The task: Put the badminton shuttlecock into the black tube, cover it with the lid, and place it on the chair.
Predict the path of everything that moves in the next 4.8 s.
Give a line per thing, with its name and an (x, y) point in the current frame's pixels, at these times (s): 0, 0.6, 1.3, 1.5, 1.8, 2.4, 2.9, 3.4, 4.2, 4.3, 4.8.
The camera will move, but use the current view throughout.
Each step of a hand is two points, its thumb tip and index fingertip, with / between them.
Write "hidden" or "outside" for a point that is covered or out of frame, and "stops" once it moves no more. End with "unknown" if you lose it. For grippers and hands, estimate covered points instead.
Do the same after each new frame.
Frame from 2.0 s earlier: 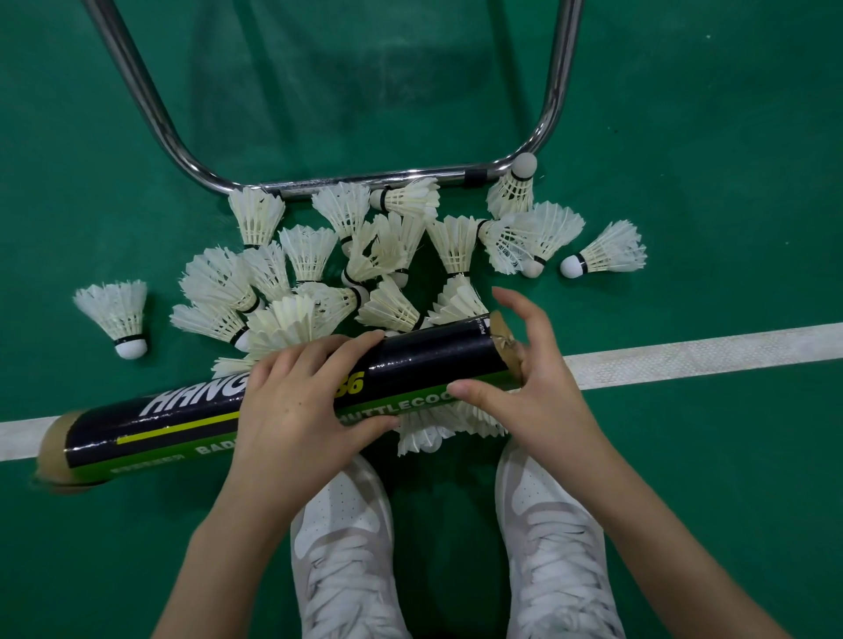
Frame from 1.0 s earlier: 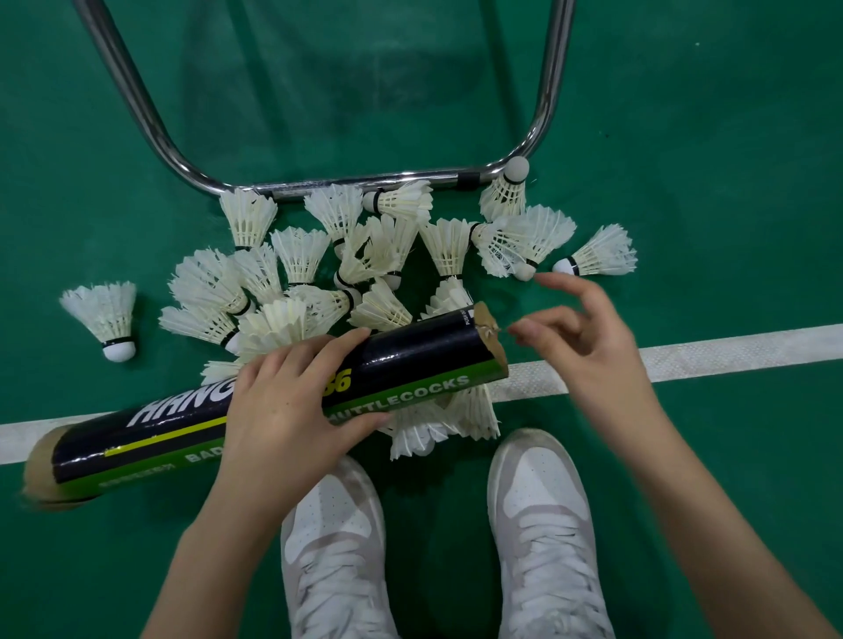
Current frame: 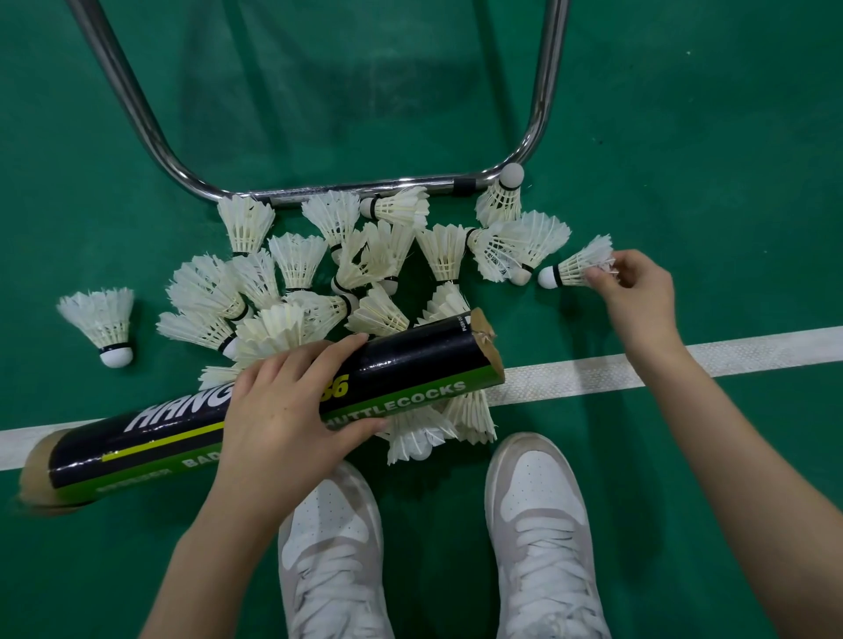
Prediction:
black shuttlecock tube: (263, 408) (263, 409) (267, 409) (268, 407) (270, 407) (271, 407) (271, 414) (269, 340) hidden hidden hidden
white feather shuttlecock: (581, 265) (548, 313) hidden hidden hidden hidden hidden hidden hidden hidden hidden
left hand: (385, 414)/(360, 337) (386, 416)/(361, 337) (388, 420)/(365, 340) (388, 420)/(364, 340) (388, 422)/(367, 339) (390, 420)/(366, 338) (390, 420)/(357, 337) (380, 348)/(332, 241) unknown
right hand: (586, 267)/(589, 263) (559, 320)/(557, 317) (439, 399)/(470, 338) (440, 397)/(471, 333) (444, 398)/(477, 336) (449, 390)/(480, 331) (441, 371)/(468, 316) (441, 262)/(469, 164) unknown

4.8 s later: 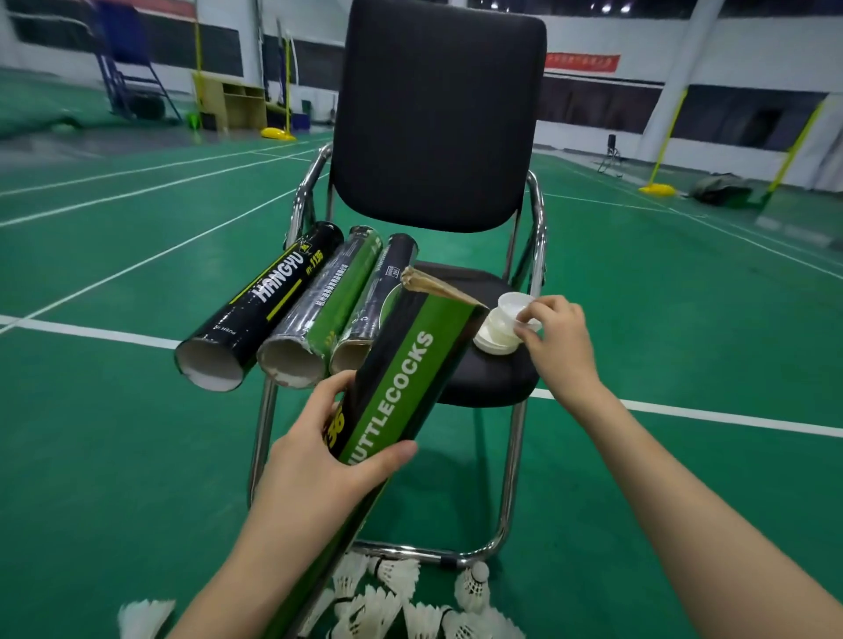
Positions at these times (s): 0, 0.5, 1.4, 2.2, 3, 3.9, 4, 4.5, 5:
black shuttlecock tube: (369, 435) (420, 498) (539, 575) outside outside outside (648, 585) (646, 283) (457, 298)
white plastic tube lid: (519, 308) (512, 350) (640, 457) (618, 564) (612, 573) (654, 619) (703, 588) (748, 348) (475, 361)
left hand: (420, 450)/(374, 379) (471, 528)/(426, 447) (593, 608)/(549, 507) (606, 550)/(603, 507) (597, 576)/(595, 524) (641, 625)/(631, 579) (692, 591)/(661, 539) (747, 359)/(742, 282) (479, 364)/(472, 324)
right hand: (517, 326)/(520, 325) (513, 372)/(513, 376) (573, 510)/(587, 394) (587, 577)/(586, 506) (608, 581)/(599, 525) (659, 633)/(647, 590) (713, 619)/(721, 561) (721, 368)/(786, 297) (471, 373)/(492, 335)

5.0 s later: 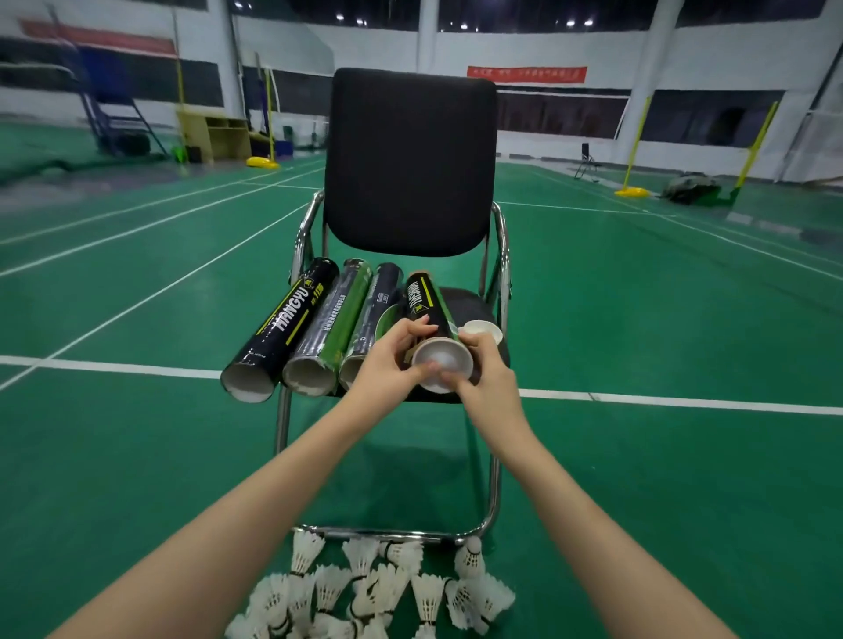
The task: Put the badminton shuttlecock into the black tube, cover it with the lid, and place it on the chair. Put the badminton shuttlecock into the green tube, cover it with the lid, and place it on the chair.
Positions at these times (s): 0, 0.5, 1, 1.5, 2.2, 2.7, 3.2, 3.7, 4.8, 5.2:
black shuttlecock tube: (429, 316) (413, 329) (415, 327) (424, 329) (425, 336) (424, 333) (424, 333) (424, 333) hidden hidden
green shuttlecock tube: (373, 320) (373, 320) (373, 320) (374, 318) (412, 267) (526, 339) (553, 527) outside outside outside
white plastic tube lid: (441, 364) (414, 391) (416, 384) (426, 384) (424, 386) (424, 385) (423, 383) (423, 383) hidden hidden
white feather shuttlecock: hidden hidden hidden hidden hidden hidden outside outside (371, 630) (361, 635)
left hand: (443, 365)/(437, 336) (405, 388)/(404, 354) (369, 405)/(381, 351) (364, 394)/(374, 353) (384, 336)/(353, 277) (447, 384)/(423, 320) (443, 509)/(440, 455) (426, 605)/(425, 559) (365, 634)/(362, 605) (352, 638)/(344, 608)
right hand: (439, 372)/(451, 343) (418, 398)/(424, 363) (422, 389)/(434, 357) (428, 403)/(441, 361) (424, 403)/(443, 357) (508, 393)/(541, 318) (509, 568)/(506, 472) outside/(494, 594) outside outside

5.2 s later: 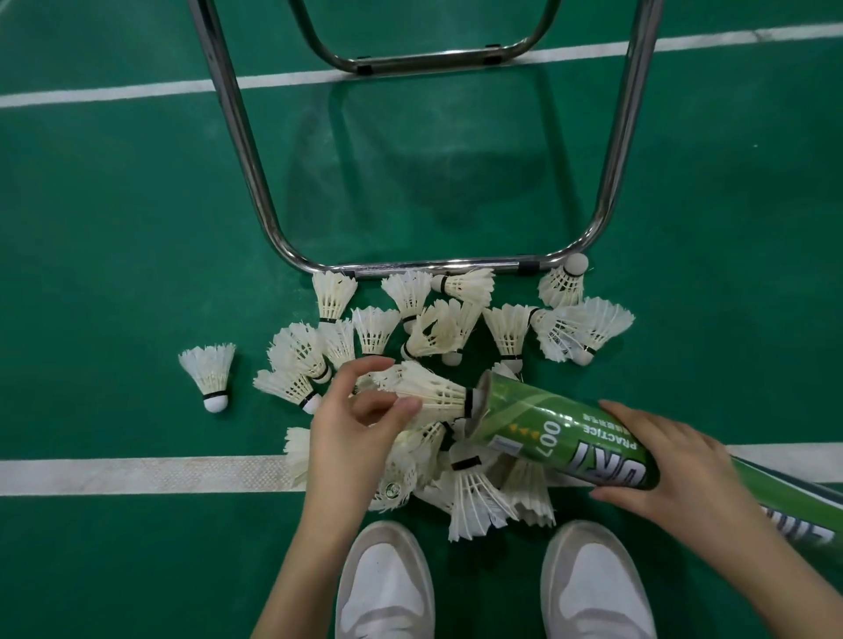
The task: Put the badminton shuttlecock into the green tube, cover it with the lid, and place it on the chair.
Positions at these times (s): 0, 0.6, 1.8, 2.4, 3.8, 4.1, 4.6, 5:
green shuttlecock tube: (665, 472) (640, 472) (628, 473) (624, 470) (613, 469) (615, 470) (616, 468) (612, 474)
white feather shuttlecock: (432, 394) (446, 409) hidden hidden hidden hidden hidden hidden
white feather shuttlecock: (343, 415) (343, 415) (343, 415) (343, 415) (391, 400) (421, 416) (435, 419) hidden
left hand: (419, 398)/(399, 364) (464, 422)/(438, 375) (496, 457)/(469, 368) (485, 446)/(461, 363) (376, 395)/(348, 345) (424, 414)/(395, 362) (468, 443)/(433, 375) (475, 457)/(452, 379)
right hand: (588, 509)/(597, 410) (563, 514)/(575, 408) (555, 518)/(563, 415) (553, 516)/(560, 415) (551, 523)/(558, 417) (553, 523)/(559, 417) (554, 519)/(561, 415) (549, 527)/(558, 422)

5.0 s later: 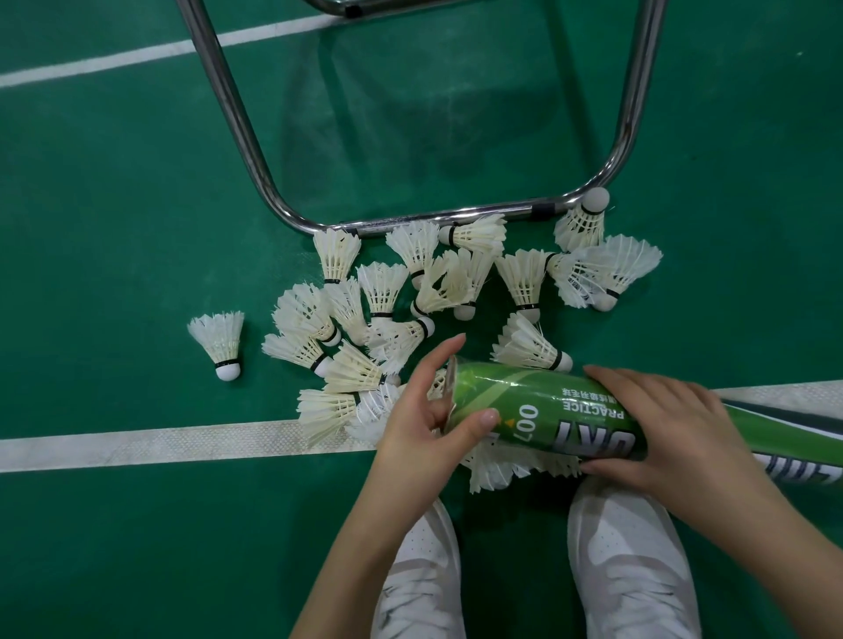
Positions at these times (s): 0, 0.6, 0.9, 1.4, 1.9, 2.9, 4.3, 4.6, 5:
white feather shuttlecock: (374, 414) (374, 414) (374, 414) (374, 414) (383, 420) (377, 375) hidden hidden hidden
left hand: (499, 412)/(470, 331) (491, 410)/(460, 332) (506, 423)/(466, 329) (501, 421)/(465, 328) (397, 405)/(392, 357) (364, 375)/(345, 322) (510, 430)/(484, 347) (535, 435)/(510, 345) (530, 431)/(510, 345)

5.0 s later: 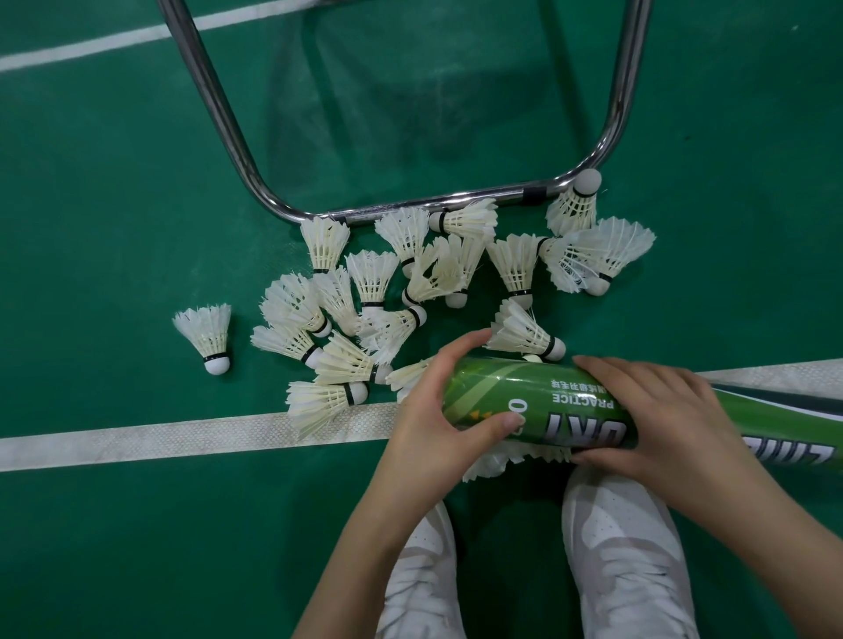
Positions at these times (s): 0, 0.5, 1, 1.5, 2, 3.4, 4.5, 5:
white feather shuttlecock: (389, 331) (389, 331) (390, 329) (403, 337) (378, 345) hidden hidden hidden
left hand: (521, 418)/(500, 331) (441, 363)/(430, 320) (388, 354)/(375, 312) (385, 340)/(368, 302) (348, 345)/(308, 296) (491, 416)/(453, 329) (508, 422)/(478, 330) (493, 425)/(475, 327)
right hand: (575, 471)/(577, 364) (575, 468)/(576, 359) (574, 467)/(577, 360) (574, 471)/(577, 361) (571, 466)/(573, 358) (576, 472)/(579, 362) (567, 473)/(569, 364) (557, 473)/(561, 366)

